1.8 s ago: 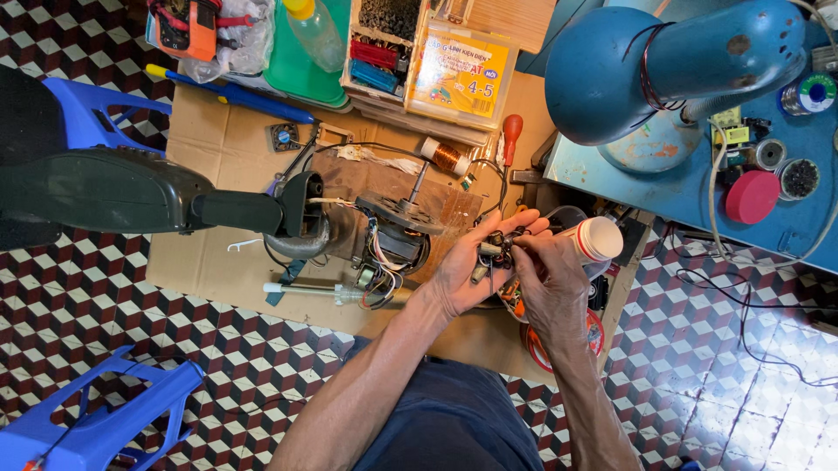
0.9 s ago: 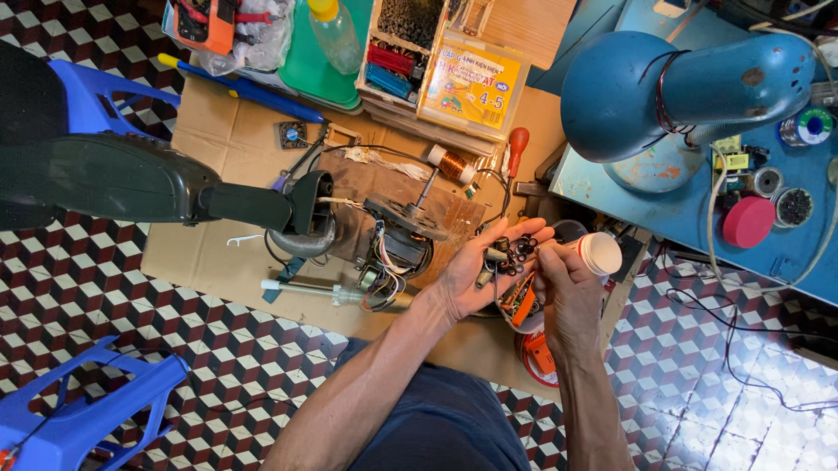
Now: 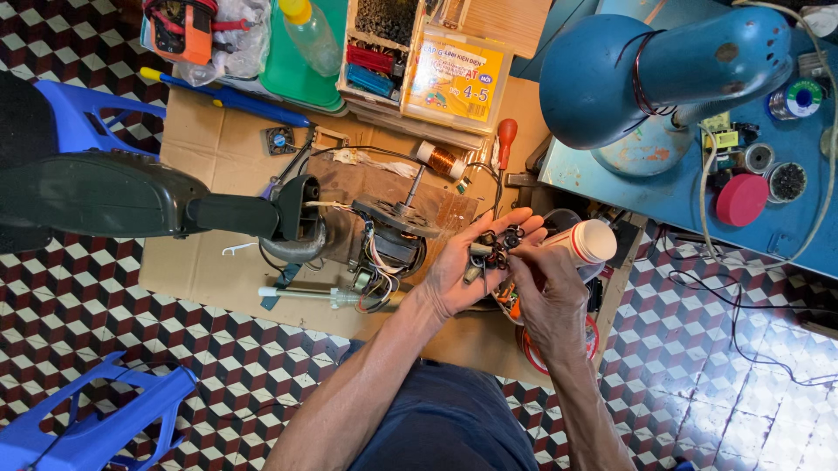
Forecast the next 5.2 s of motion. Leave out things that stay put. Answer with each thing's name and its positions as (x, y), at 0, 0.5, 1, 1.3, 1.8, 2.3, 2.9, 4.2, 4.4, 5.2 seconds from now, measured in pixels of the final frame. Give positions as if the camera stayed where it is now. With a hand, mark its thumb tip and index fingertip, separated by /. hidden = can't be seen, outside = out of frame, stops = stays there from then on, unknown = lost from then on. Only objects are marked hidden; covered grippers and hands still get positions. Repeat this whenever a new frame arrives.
white plastic cup with red stripe: (585, 243) (585, 243) (585, 243) (585, 243) (585, 243) (587, 260) (532, 264) (506, 174) stops
handful of small metal bushings and washers: (492, 251) (493, 251) (489, 249) (491, 246) (488, 247) (488, 249) (471, 242) (417, 181) stops
left hand: (487, 213)/(528, 213) (487, 213)/(529, 212) (484, 211)/(524, 209) (481, 208)/(520, 207) (481, 210)/(513, 209) (481, 214)/(513, 213) (458, 205)/(493, 199) (397, 146)/(429, 132) stops
right hand: (514, 262)/(518, 253) (504, 259)/(515, 248) (500, 250)/(512, 245) (526, 253)/(528, 246) (610, 291)/(614, 273) (575, 285)/(573, 273) (524, 298)/(525, 283) (495, 224)/(498, 208) (495, 220)/(498, 207) (502, 237)/(503, 218)

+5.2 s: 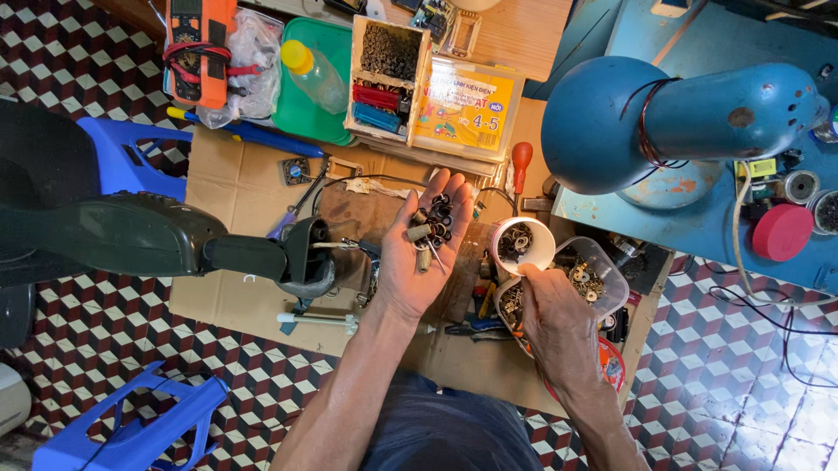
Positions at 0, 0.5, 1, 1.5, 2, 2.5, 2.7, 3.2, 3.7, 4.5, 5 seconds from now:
white plastic cup with red stripe: (522, 246) (520, 246) (519, 245) (516, 244) (508, 260) (503, 262) (505, 265) (505, 280) (506, 287) (480, 118) (461, 112)
handful of small metal bushings and washers: (431, 226) (432, 226) (432, 226) (437, 225) (469, 231) (493, 251) (499, 261) hidden hidden hidden hidden
left hand: (408, 193)/(440, 177) (411, 193)/(443, 176) (412, 192)/(444, 176) (416, 191)/(449, 175) (444, 192)/(486, 187) (451, 212)/(509, 226) (448, 225)/(514, 230) (458, 261)/(510, 210) (466, 283)/(481, 202) (436, 426)/(438, 319) (347, 372)/(359, 337)
right hand: (524, 288)/(524, 268) (521, 290)/(521, 267) (520, 288)/(521, 269) (515, 283)/(518, 268) (503, 300)/(505, 283) (500, 306)/(500, 283) (502, 307)/(503, 284) (501, 318)/(503, 297) (500, 322)/(503, 305) (483, 146)/(483, 140) (478, 260)/(479, 252)

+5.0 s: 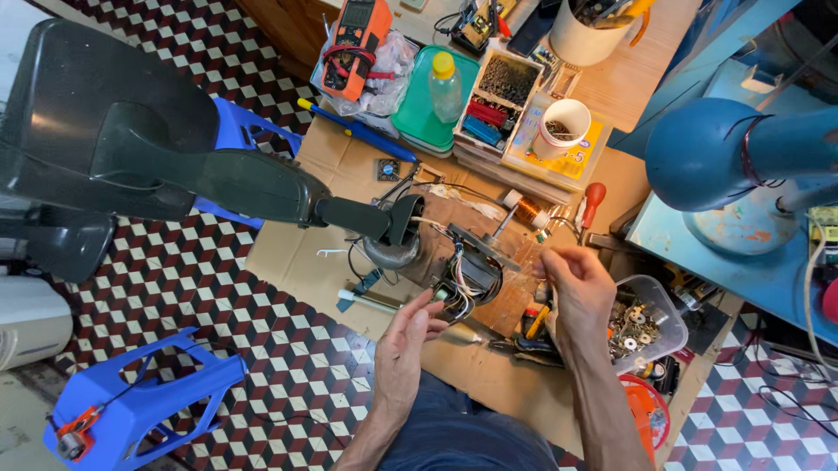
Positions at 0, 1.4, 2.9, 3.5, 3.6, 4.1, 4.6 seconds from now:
left hand: (421, 314)/(431, 294) (381, 279)/(386, 269) (349, 265)/(354, 266) (380, 261)/(385, 262) (385, 260)/(390, 260) (418, 269)/(419, 266) (431, 276)/(435, 274)
right hand: (551, 255)/(551, 251) (445, 306)/(455, 287) (435, 341)/(432, 331) (450, 329)/(434, 333) (474, 339)/(458, 343) (534, 372)/(526, 371) (506, 348)/(510, 345)

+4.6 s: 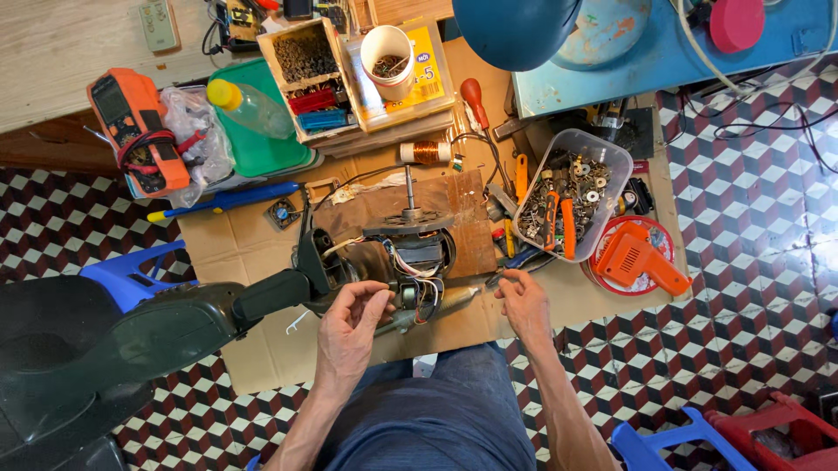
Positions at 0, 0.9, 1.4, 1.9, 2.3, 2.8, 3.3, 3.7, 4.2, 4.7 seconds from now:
orange soldering gun: (631, 258) (631, 258) (631, 258) (631, 258) (631, 258) (631, 258) (631, 258) (628, 256) (627, 304) (629, 260)
left hand: (382, 298)/(386, 291) (303, 341)/(313, 338) (298, 380)/(301, 375) (330, 349)/(336, 345) (390, 351)/(384, 348) (476, 361)/(469, 353) (492, 377)/(484, 368) (501, 376)/(491, 368) (506, 372)/(494, 365) (498, 375)/(495, 364)
right hand: (502, 281)/(503, 274) (452, 273)/(448, 268) (460, 299)/(457, 296) (483, 307)/(479, 302) (558, 311)/(547, 306) (573, 307)/(580, 269) (604, 306)/(600, 278) (660, 289)/(676, 254) (672, 319)/(671, 286) (672, 277)/(671, 247)

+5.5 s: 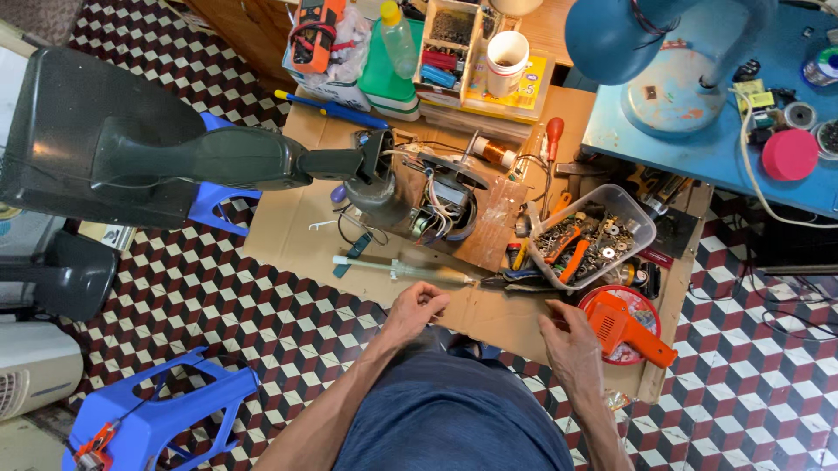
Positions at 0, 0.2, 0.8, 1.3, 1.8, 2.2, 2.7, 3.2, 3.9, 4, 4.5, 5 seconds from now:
flat dark teal strip: (352, 254) (352, 254) (352, 254) (352, 254) (363, 258) (348, 260) (338, 244) (305, 225) stops
left hand: (445, 297)/(442, 297) (457, 287)/(468, 294) (438, 287)/(455, 298) (432, 304)/(439, 315) (354, 280)/(340, 257) (335, 274)/(331, 248) (331, 255)/(329, 233) (335, 228)/(342, 222) (338, 107)/(351, 109) (345, 93)/(349, 88) (386, 101)/(379, 83) (508, 109)/(510, 81)
right hand: (542, 319)/(549, 302) (480, 301)/(484, 288) (444, 295)/(447, 286) (453, 293)/(458, 291) (448, 311)/(453, 310) (437, 291)/(437, 285) (452, 298)/(455, 298) (467, 306)/(469, 310) (544, 175)/(544, 177) (529, 170)/(528, 174) (604, 152)/(597, 155) (737, 155)/(743, 157)

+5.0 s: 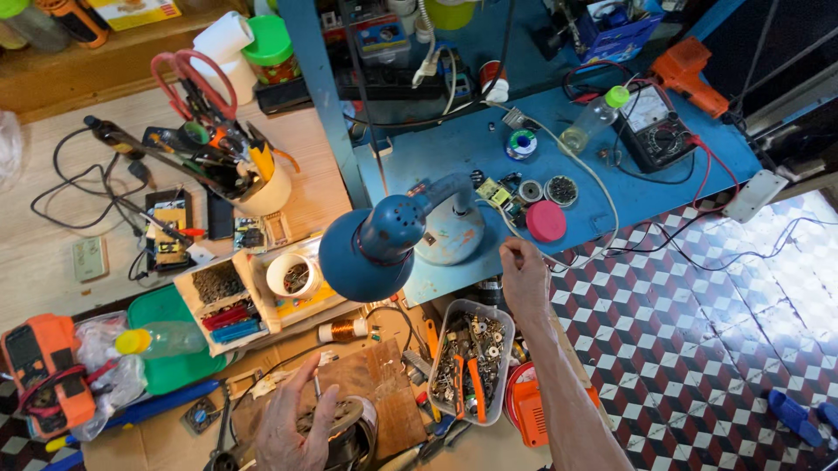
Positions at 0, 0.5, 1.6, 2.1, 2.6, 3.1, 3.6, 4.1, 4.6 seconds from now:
round pink-red lid: (545, 221) (545, 221) (552, 221) (429, 284) stops
left hand: (331, 388)/(311, 356) (456, 276)/(431, 232) (549, 219)/(532, 204) (408, 273)/(403, 267) (343, 321)/(337, 298) outside/(158, 462) outside outside outside
right hand: (504, 249)/(507, 243) (506, 226)/(507, 220) (587, 211)/(585, 216) (435, 276)/(435, 272) (452, 276)/(452, 263) (406, 416)/(409, 389) (384, 453)/(386, 432) outside/(354, 450) outside/(329, 469)

